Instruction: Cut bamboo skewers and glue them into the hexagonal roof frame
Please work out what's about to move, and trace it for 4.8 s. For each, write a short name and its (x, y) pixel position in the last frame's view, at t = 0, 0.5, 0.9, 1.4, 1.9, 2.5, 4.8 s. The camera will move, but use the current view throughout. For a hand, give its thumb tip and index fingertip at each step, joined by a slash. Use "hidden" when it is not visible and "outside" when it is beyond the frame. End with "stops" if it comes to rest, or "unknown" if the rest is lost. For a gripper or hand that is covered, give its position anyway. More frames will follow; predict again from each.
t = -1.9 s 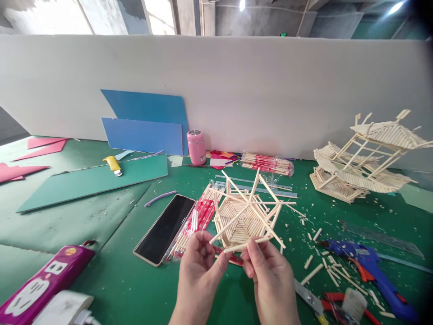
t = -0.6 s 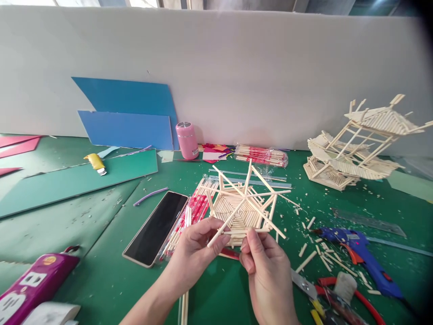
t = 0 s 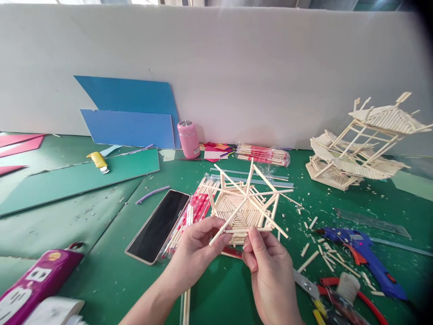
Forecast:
short bamboo stick: (248, 230) (247, 230) (246, 230) (249, 233) (257, 291) (263, 265) (267, 274)
left hand: (233, 237)/(235, 231) (234, 236)/(234, 231) (232, 236)/(234, 230) (228, 243)/(224, 216) (259, 301)/(275, 301) (271, 264)/(268, 276) (277, 277)/(280, 280)
right hand: (252, 229)/(249, 246) (252, 228)/(249, 249) (251, 227)/(248, 247) (254, 229)/(251, 250) (250, 301)/(256, 320) outside/(347, 297) unknown

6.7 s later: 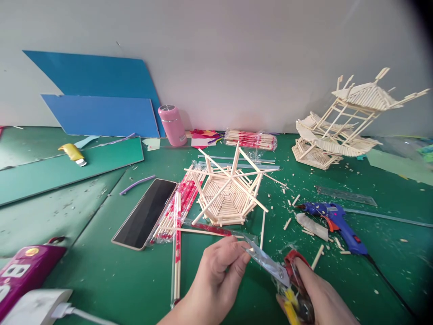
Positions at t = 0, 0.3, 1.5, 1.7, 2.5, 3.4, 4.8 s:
short bamboo stick: (244, 252) (244, 252) (245, 251) (245, 251) (247, 256) (245, 250) (252, 276)
left hand: (248, 255)/(256, 269) (258, 261)/(263, 283) (253, 254)/(262, 266) (252, 254)/(261, 266) (249, 259)/(260, 270) (249, 252)/(259, 257) (256, 275)/(260, 292)
right hand: (288, 312)/(287, 259) (292, 312)/(287, 264) (283, 302)/(280, 266) (287, 305)/(279, 264) (289, 306)/(284, 266) (290, 304)/(288, 254) (283, 292)/(282, 267)

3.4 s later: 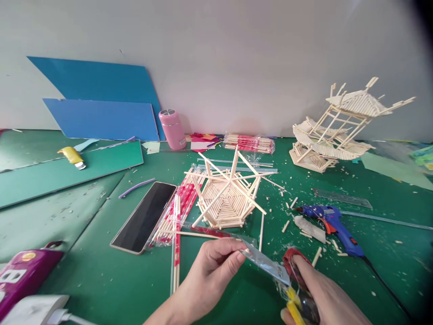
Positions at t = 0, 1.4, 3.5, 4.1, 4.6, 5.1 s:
short bamboo stick: (244, 252) (251, 278) (235, 252) (243, 279) (244, 271) (239, 269)
scissors with red and yellow handles: (291, 283) (285, 278) (281, 282) (279, 289) (284, 288) (284, 288)
left hand: (248, 254)/(258, 259) (255, 277)/(260, 294) (242, 256)/(245, 258) (254, 282)/(260, 287) (259, 273)/(265, 286) (250, 269)/(255, 283)
right hand: (289, 308)/(287, 257) (283, 295)/(282, 270) (363, 168)/(366, 165) (267, 258)/(277, 268) unknown

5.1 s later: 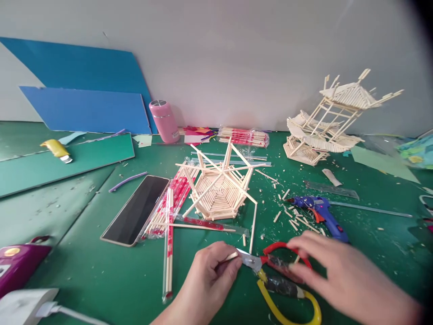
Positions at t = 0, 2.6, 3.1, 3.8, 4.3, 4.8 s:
short bamboo stick: (230, 257) (137, 266) (206, 241) (235, 239) (230, 229) (221, 213)
scissors with red and yellow handles: (273, 273) hidden (296, 231) stops
left hand: (240, 257)/(245, 270) (187, 255)/(190, 251) (221, 252)/(227, 233) (245, 242)/(249, 267) (229, 227)/(231, 240) (203, 225)/(191, 211)

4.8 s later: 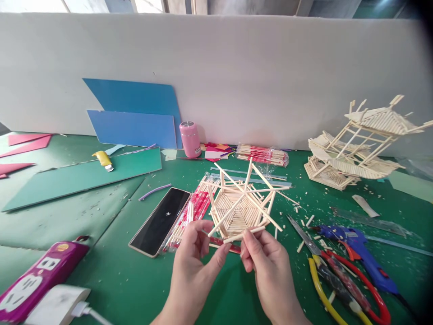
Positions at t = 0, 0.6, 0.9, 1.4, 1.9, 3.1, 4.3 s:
short bamboo stick: (244, 235) (245, 229) (245, 227) (244, 225) (243, 224) (242, 225) (254, 271)
left hand: (226, 244)/(214, 229) (231, 237)/(228, 222) (229, 233)/(229, 222) (231, 228)/(231, 224) (230, 227)/(235, 224) (230, 233)/(232, 224) (252, 287)/(257, 266)
right hand: (246, 232)/(245, 252) (246, 227)/(246, 245) (247, 226)/(245, 242) (246, 224)/(243, 241) (246, 222)/(242, 243) (244, 223)/(242, 246) (249, 278)/(247, 287)

